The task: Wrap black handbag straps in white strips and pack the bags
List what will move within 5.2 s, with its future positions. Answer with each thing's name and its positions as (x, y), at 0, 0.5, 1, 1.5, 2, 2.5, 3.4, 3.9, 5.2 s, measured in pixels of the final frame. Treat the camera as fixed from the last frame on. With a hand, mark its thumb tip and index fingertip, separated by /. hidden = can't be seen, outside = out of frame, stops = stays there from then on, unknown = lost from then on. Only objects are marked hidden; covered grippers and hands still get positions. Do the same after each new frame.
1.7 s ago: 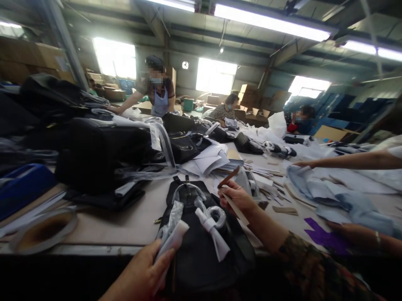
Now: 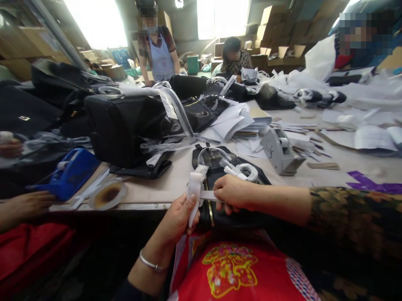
white paper strip: (207, 195) (201, 201) (195, 208) (200, 205) (203, 206) (193, 202) (192, 213) (193, 212) (195, 211)
coiled bag strap in white wrapping: (195, 191) (216, 189) (219, 189) (216, 192) (216, 191) (213, 188) (214, 194) stops
left hand: (195, 195)/(198, 206) (201, 204)/(204, 213) (199, 210)/(202, 208) (196, 203)/(202, 211) (195, 203)/(201, 210) (194, 205)/(201, 212) (206, 215)/(205, 214) (202, 213)/(205, 220) (200, 211)/(205, 218)
right hand: (217, 197)/(214, 203) (199, 210)/(197, 206) (193, 210)/(191, 207) (198, 202)/(211, 215) (208, 214)/(204, 207) (199, 208)/(201, 212) (193, 212)/(200, 219) (193, 212)/(189, 210) (198, 216)/(200, 209)

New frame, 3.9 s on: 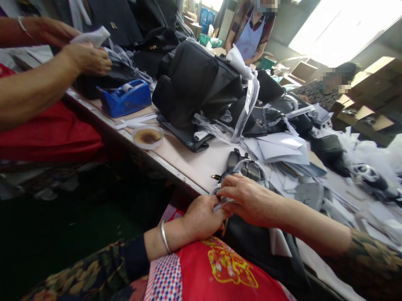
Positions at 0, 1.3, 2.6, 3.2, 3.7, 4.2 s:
white paper strip: (221, 204) (222, 204) (218, 205) (218, 202) (224, 200) (229, 194)
coiled bag strap in white wrapping: (221, 199) (221, 200) (217, 199) (217, 197) (223, 196) (228, 192)
left hand: (229, 212)/(226, 219) (229, 208)/(226, 216) (231, 212)/(225, 220) (227, 210)/(222, 223) (230, 205)/(225, 214) (228, 201)/(225, 210)
right hand: (225, 206)/(220, 201) (226, 212)/(229, 206) (224, 205)/(231, 210) (226, 212)/(227, 212) (229, 215)/(228, 213) (232, 210)/(228, 208)

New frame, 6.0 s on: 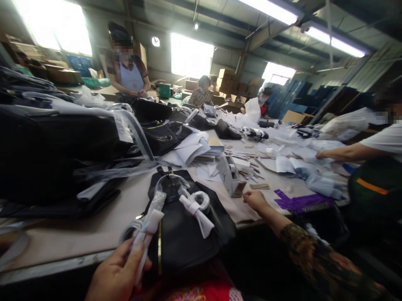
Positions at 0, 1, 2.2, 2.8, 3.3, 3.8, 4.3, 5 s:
white paper strip: (151, 222) (144, 245) (137, 229) (133, 227) (137, 223) (131, 236) (143, 237) (144, 236)
coiled bag strap in white wrapping: (144, 229) (139, 241) (132, 235) (130, 232) (133, 229) (127, 236) (137, 240) (152, 234)
left hand: (147, 241)/(147, 241) (140, 257)/(144, 258) (133, 249)/(142, 252) (124, 246)/(135, 252) (127, 244)/(138, 249) (132, 249)/(146, 249) (136, 252)/(120, 230) (152, 230)/(152, 217)
right hand: (243, 196)/(247, 200) (141, 248)/(156, 257) (130, 258)/(137, 257) (132, 246)/(138, 249) (143, 240)/(134, 250) (112, 250)/(129, 250) (182, 216)/(185, 200) (219, 201)/(216, 200)

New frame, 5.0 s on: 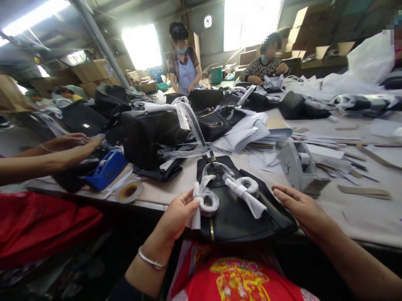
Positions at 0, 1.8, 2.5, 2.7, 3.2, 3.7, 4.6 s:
black handbag: (236, 207) (195, 180) (224, 196) (224, 197) (230, 196) (229, 198) (237, 192)
left hand: (202, 198)/(203, 189) (193, 232)/(195, 227) (198, 208)/(197, 199) (193, 210)/(193, 201) (188, 193)/(190, 186) (186, 189)/(189, 189) (269, 243)/(269, 216)
right hand: (274, 190)/(270, 189) (226, 199)/(220, 184) (266, 210)/(260, 206) (267, 224)/(260, 212) (270, 190)/(266, 199) (245, 178)/(250, 168) (257, 157)/(260, 163)

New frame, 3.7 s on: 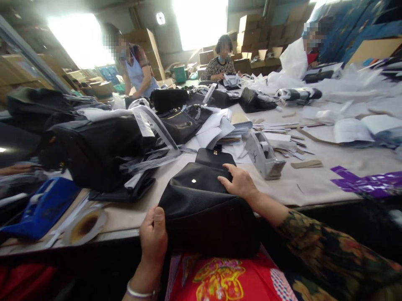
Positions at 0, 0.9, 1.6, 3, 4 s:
black handbag: (207, 205) (212, 199) (220, 202) (225, 203) (231, 221)
left hand: (159, 209)/(164, 205) (249, 246)/(245, 217) (255, 251)/(263, 227) (248, 257)/(254, 241) (252, 203)/(245, 193)
right hand: (221, 177)/(223, 166) (227, 154)/(231, 160) (232, 152)/(235, 158) (254, 187)/(257, 185) (274, 230)/(282, 229)

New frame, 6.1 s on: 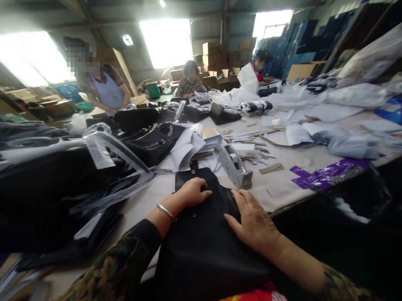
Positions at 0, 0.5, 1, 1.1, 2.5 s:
black handbag: (204, 238) (212, 229) (216, 225) (216, 226) (213, 226)
left hand: (211, 192)/(207, 191) (229, 187)/(230, 186) (231, 185)/(231, 188) (224, 181)/(224, 185) (228, 185)/(230, 185)
right hand: (229, 215)/(231, 195) (237, 216)/(231, 215) (239, 214)/(233, 216) stops

